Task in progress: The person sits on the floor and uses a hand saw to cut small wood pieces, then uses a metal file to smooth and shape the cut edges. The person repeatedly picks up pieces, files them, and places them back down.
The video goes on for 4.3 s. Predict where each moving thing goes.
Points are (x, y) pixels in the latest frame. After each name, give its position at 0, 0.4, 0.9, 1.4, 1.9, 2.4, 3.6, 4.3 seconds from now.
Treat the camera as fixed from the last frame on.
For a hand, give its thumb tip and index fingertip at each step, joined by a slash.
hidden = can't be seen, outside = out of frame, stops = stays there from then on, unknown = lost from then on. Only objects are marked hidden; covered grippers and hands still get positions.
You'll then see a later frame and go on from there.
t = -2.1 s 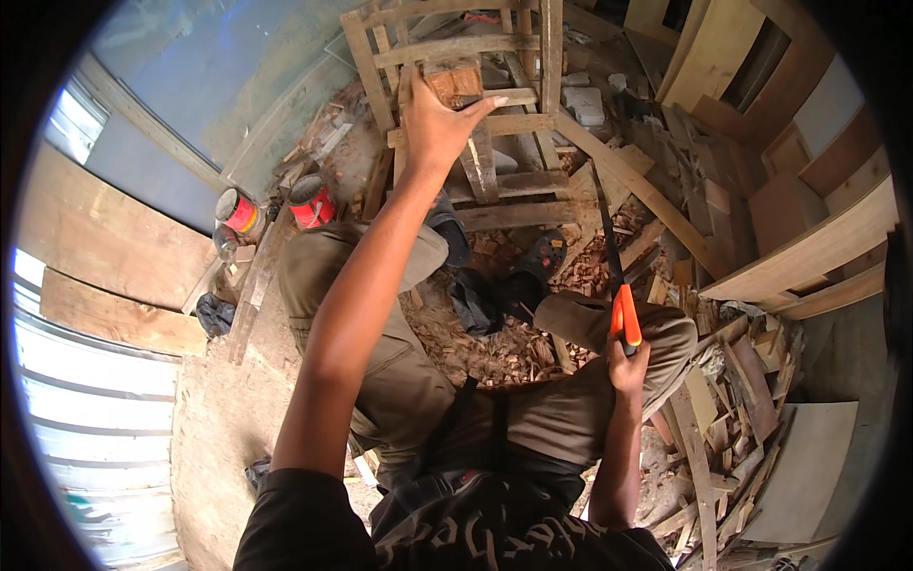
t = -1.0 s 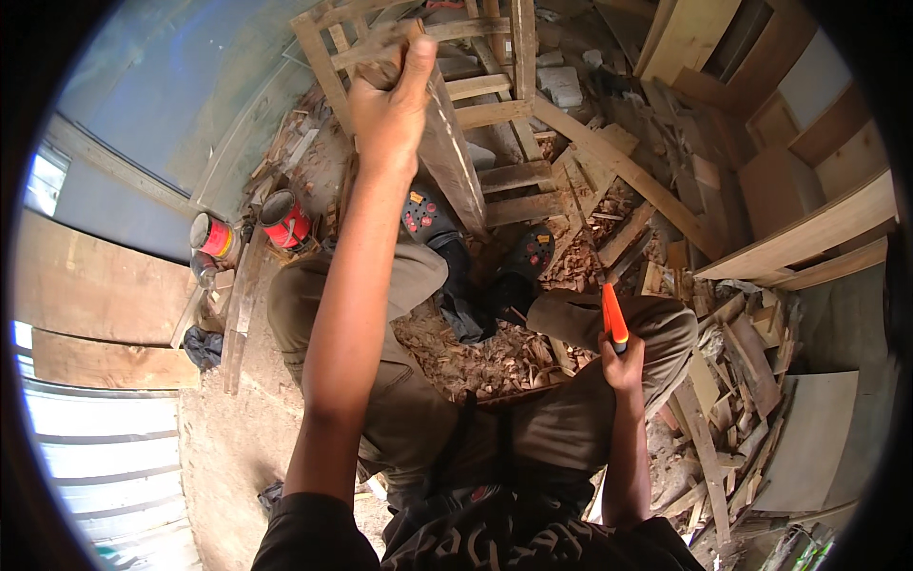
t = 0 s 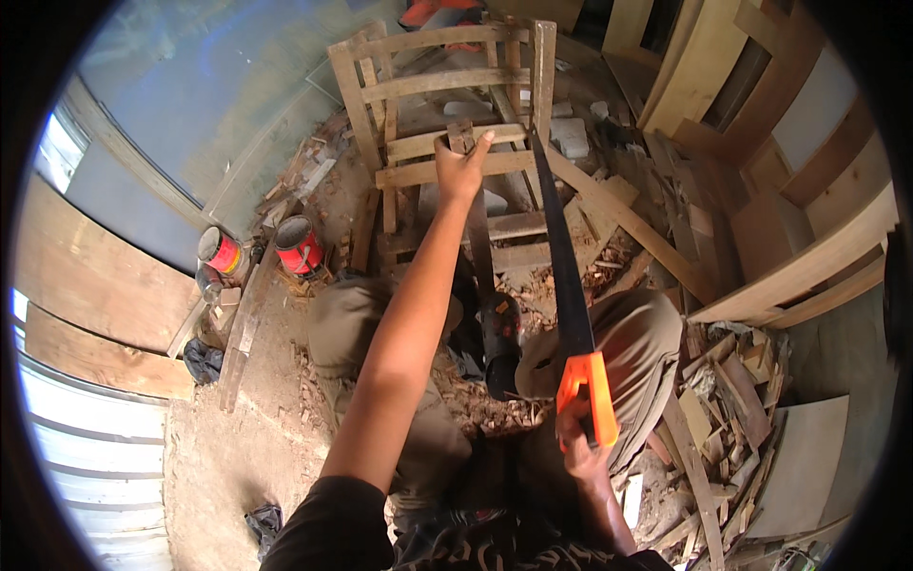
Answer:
weathered wooden leg piece: (478, 221) (467, 193) (487, 194) (494, 194) (473, 189) (494, 192) (485, 192) (487, 193)
hand saw with orange handle: (569, 297) (540, 257) (520, 221) (538, 233) (529, 231) (543, 227) (520, 237) (508, 169)
left hand: (489, 133)/(461, 135) (438, 110)/(436, 123) (470, 114)/(470, 127) (476, 113)/(476, 123) (445, 101)/(443, 111) (482, 110)/(478, 108) (457, 116)/(480, 120) (460, 119)/(491, 127)
right hand: (568, 421)/(566, 422) (540, 375)/(544, 374) (518, 332)/(524, 327) (531, 354)/(535, 347) (525, 349)/(531, 348) (540, 342)/(544, 337) (523, 343)/(527, 342) (510, 261)/(511, 270)

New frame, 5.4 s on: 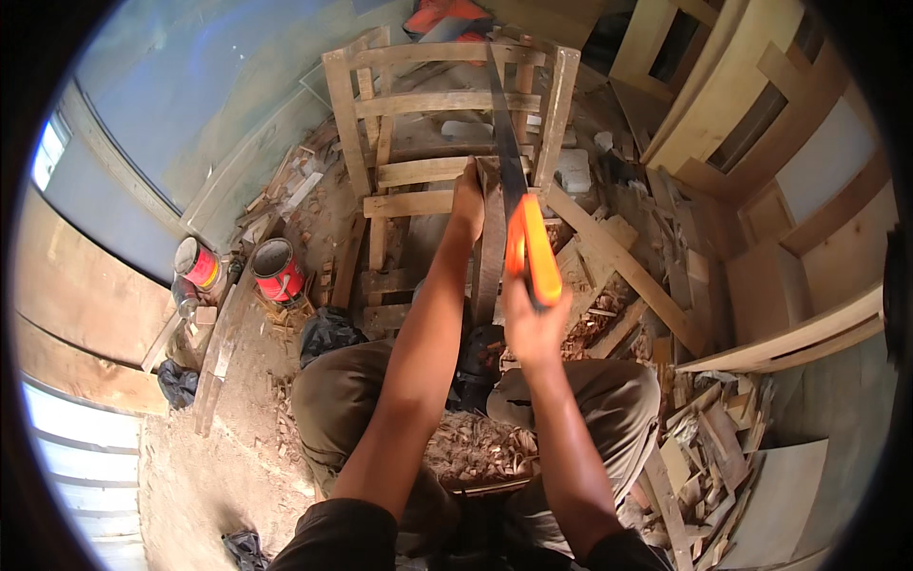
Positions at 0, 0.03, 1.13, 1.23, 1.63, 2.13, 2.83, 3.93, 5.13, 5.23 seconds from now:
hand saw with orange handle: (512, 174) (512, 192) (514, 303) (517, 221) (510, 279) (506, 205) (508, 232) (507, 231) (506, 193) (501, 268)
right hand: (507, 307)/(509, 317) (505, 309)/(507, 317) (505, 384)/(507, 374) (509, 321)/(511, 322) (505, 365)/(502, 359) (493, 296)/(499, 290) (499, 330)/(500, 327) (497, 321)/(507, 296) (486, 280)/(489, 288) (488, 337)/(487, 336)

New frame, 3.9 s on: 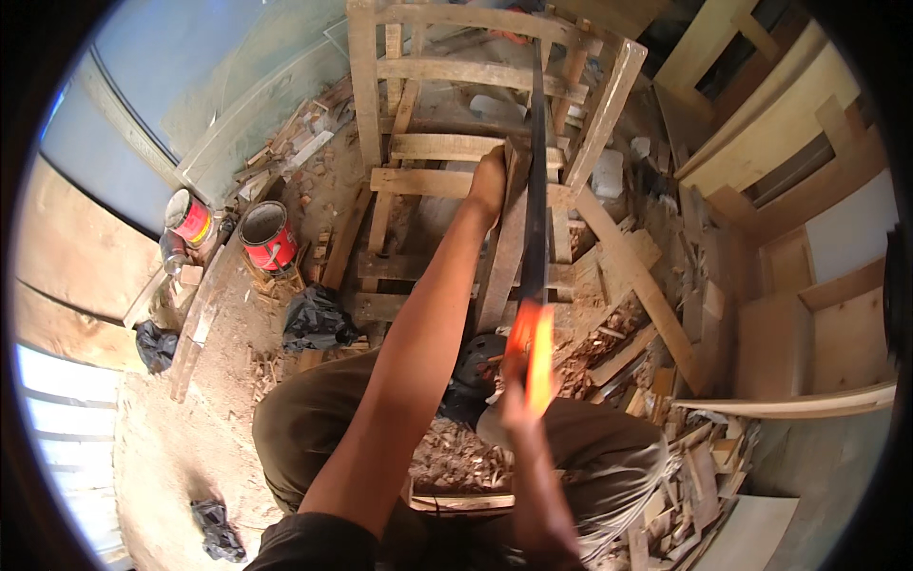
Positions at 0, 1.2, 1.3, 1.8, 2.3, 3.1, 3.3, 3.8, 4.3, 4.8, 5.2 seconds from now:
weathered wooden leg piece: (505, 240) (506, 241) (507, 237) (493, 238) (525, 278) (525, 291) (498, 283) (482, 282) (536, 325) (529, 322) (504, 282)
hand saw with orange handle: (535, 250) (540, 202) (520, 289) (515, 349) (608, 277) (599, 373) (789, 443) (596, 382) (614, 385) (611, 375) (612, 371)
left hand: (503, 150)/(520, 151) (508, 145)/(524, 156) (513, 140)/(529, 153) (480, 142)/(507, 158) (527, 185)/(551, 196) (514, 207)/(537, 217) (484, 195)/(508, 218) (400, 214)/(448, 194) (569, 289)/(536, 235) (585, 277)/(524, 193) (512, 188)/(495, 163)
right hand: (505, 353)/(522, 327) (499, 301)/(501, 311) (492, 366)/(490, 366) (491, 477)/(510, 470) (576, 403)/(575, 392) (572, 492)/(566, 489) (656, 561)/(627, 565) (571, 433)/(563, 438) (585, 428)/(582, 428) (585, 423)/(591, 410) (581, 423)/(587, 410)

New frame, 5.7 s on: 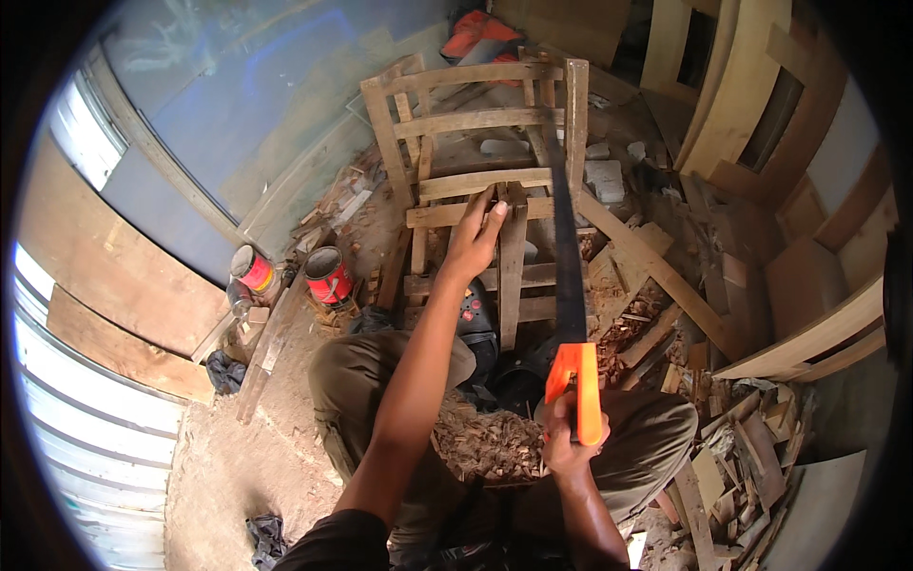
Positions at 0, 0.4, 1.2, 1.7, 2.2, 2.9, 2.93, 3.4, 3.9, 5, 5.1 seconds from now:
weathered wooden leg piece: (511, 264) (500, 261) (493, 258) (490, 258) (490, 257) (490, 256) (491, 256) (503, 280) (503, 274) (533, 276) (541, 274)
hand saw with orange handle: (569, 293) (529, 284) (507, 283) (502, 280) (503, 288) (516, 295) (520, 297) (569, 305) (586, 302) (624, 330) (624, 330)
left hand: (502, 202)/(490, 185) (486, 191)/(481, 177) (474, 180)/(473, 175) (473, 181)/(472, 175) (471, 180)/(469, 174) (470, 181)/(466, 175) (471, 183)/(465, 177) (489, 243)/(494, 211) (511, 227)/(491, 203) (525, 207)/(505, 192) (508, 195)/(520, 187)
right hand: (559, 412)/(560, 407) (518, 395)/(525, 392) (501, 365)/(506, 371) (500, 360)/(506, 370) (503, 376)/(507, 378) (514, 383)/(518, 386) (518, 385)/(521, 388) (567, 392)/(560, 394) (587, 374)/(576, 384) (608, 361)/(615, 367) (617, 363)/(631, 378)

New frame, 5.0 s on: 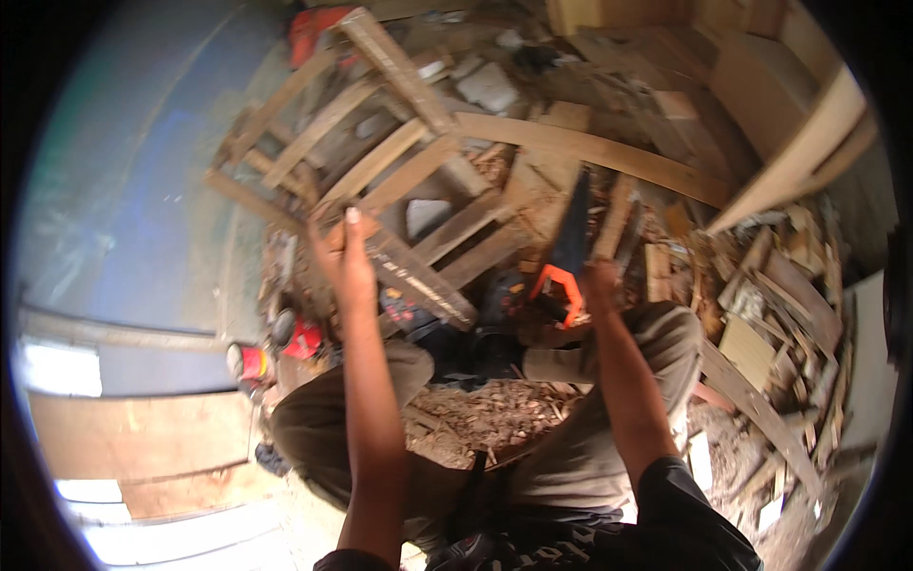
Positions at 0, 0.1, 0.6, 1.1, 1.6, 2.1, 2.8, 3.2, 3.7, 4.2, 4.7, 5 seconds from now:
weathered wooden leg piece: (404, 267) (401, 266) (385, 278) (368, 329) (382, 402) (389, 395) (384, 402) (384, 399) (394, 405) stops
long metal blade (file) with wooden handle: (629, 238) (627, 243) (628, 238) (391, 275) (377, 397) (370, 400) (361, 396) (361, 398) (369, 386) (392, 369) (372, 404) (414, 345)
left hand: (347, 214)/(330, 207) (309, 227)/(334, 196) (310, 263)/(330, 231) (335, 339)/(309, 310) (379, 424)/(353, 394) (376, 424)/(349, 396) (377, 425)/(349, 401) (375, 426)/(346, 403) (382, 424)/(355, 400) stops
right hand: (580, 273)/(591, 276) (594, 268)/(617, 276) (599, 260)/(611, 273) (434, 361)/(450, 365) (434, 468)/(452, 447) (437, 472)/(452, 452) (432, 468)/(441, 457) (435, 475)/(444, 458) (444, 469)/(449, 458) (438, 483)/(445, 466) (446, 473)/(454, 454) (444, 476)/(451, 459)

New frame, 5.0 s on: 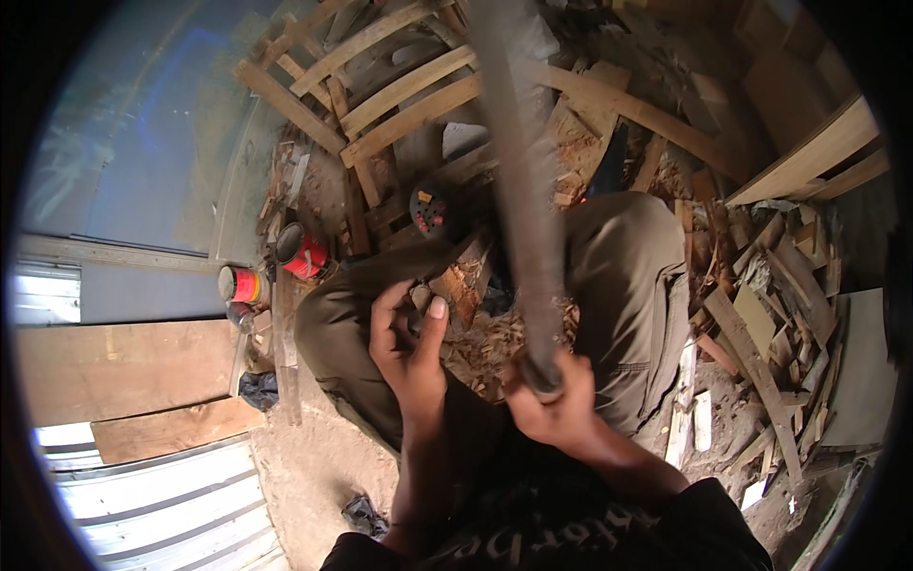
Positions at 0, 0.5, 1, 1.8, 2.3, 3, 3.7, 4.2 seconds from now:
weathered wooden leg piece: (459, 280) (460, 280) (459, 293) (462, 299) (465, 292) (466, 296) (471, 301) (438, 257)
long metal blade (file) with wooden handle: (525, 193) (452, 273) (464, 238) (505, 207) (449, 278) (448, 277) (508, 244) (447, 253)
left hand: (437, 304)/(411, 281) (438, 306)/(414, 283) (443, 309)/(425, 287) (433, 313)/(419, 335) (423, 302)/(411, 340) (414, 301)/(418, 318) (433, 322)/(421, 313) (398, 245)/(389, 239)
right hand: (503, 379)/(509, 360) (503, 383)/(508, 362) (505, 370)/(511, 360) (512, 378)/(516, 371) (503, 378)/(509, 367) (499, 378)/(509, 360) (516, 352)/(523, 346) (478, 364)/(482, 355)

